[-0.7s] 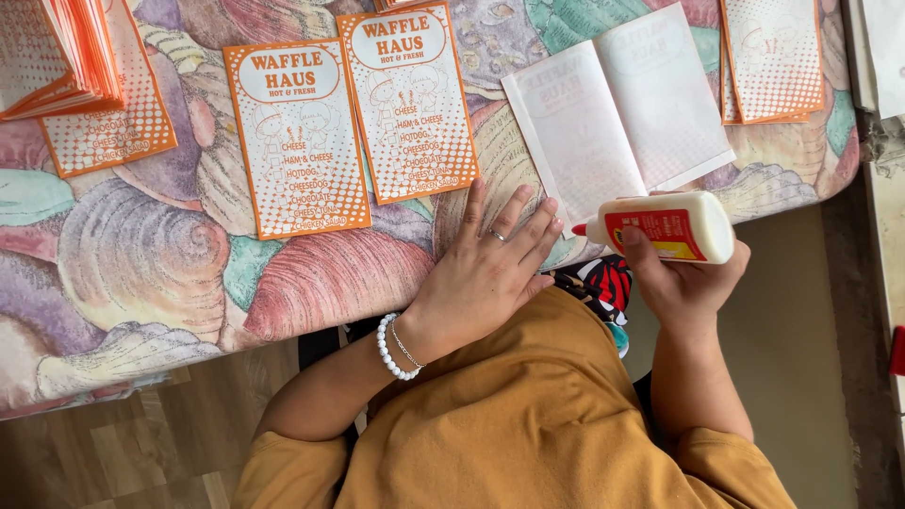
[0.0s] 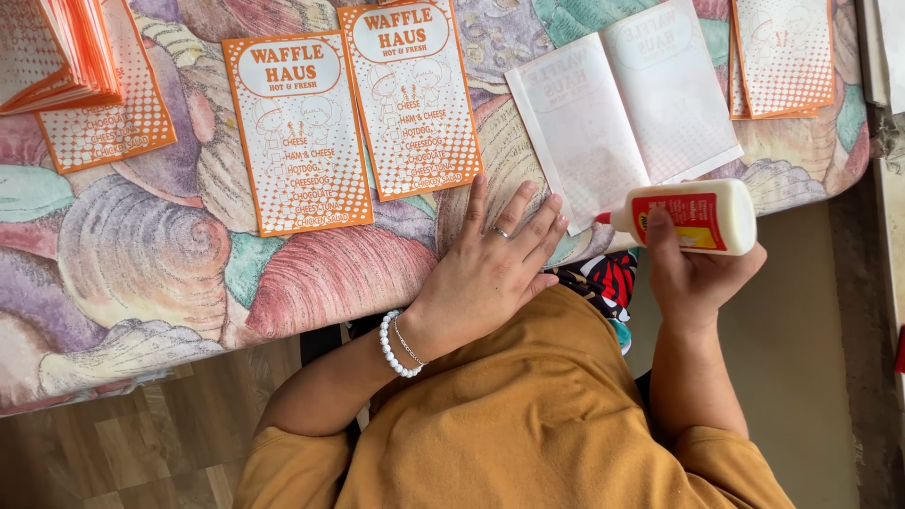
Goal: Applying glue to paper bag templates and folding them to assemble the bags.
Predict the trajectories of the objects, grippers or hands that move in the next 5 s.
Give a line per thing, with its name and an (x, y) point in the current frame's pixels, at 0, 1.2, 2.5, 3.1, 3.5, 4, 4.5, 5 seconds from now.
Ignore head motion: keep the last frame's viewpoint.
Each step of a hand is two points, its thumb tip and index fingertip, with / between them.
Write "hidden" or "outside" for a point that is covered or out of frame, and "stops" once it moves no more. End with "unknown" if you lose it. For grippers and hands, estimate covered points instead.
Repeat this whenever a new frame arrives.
white glue bottle with red label: (684, 219) (688, 224) (794, 200) (793, 194) (842, 220) (828, 217) (854, 189) (883, 172)
unfolded white paper bag template: (624, 112) (624, 112) (624, 112) (624, 112) (625, 106) (602, 113) (584, 104) (581, 99)
left hand: (558, 280)/(566, 218) (556, 281)/(563, 218) (550, 284)/(564, 217) (580, 248)/(594, 201) (573, 167)/(603, 123) (578, 197)/(604, 153) (610, 197)/(630, 140) (569, 185)/(600, 146)
right hand: (654, 214)/(674, 224) (664, 221)/(726, 245) (784, 182)/(804, 191) (784, 179)/(792, 192) (849, 211)/(849, 222) (831, 209)/(835, 209) (853, 182)/(851, 190) (883, 158)/(880, 169)

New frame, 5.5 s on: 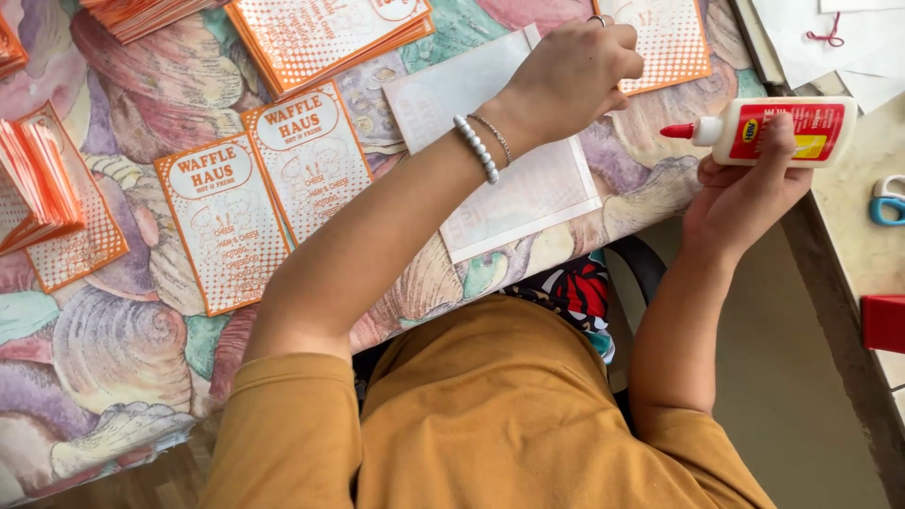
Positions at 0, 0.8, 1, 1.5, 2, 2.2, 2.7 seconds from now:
white glue bottle with red label: (781, 131) (786, 130) (784, 130) (748, 112) (711, 86) (710, 83) (749, 89)
left hand: (619, 101)/(609, 94) (624, 94)/(612, 92) (621, 85)/(613, 87) stops
right hand: (785, 120)/(765, 133) (785, 121)/(773, 123) (784, 123)/(774, 126) (723, 107)/(765, 114) (685, 78)/(708, 84) (682, 75)/(708, 81) (732, 76)/(745, 78)

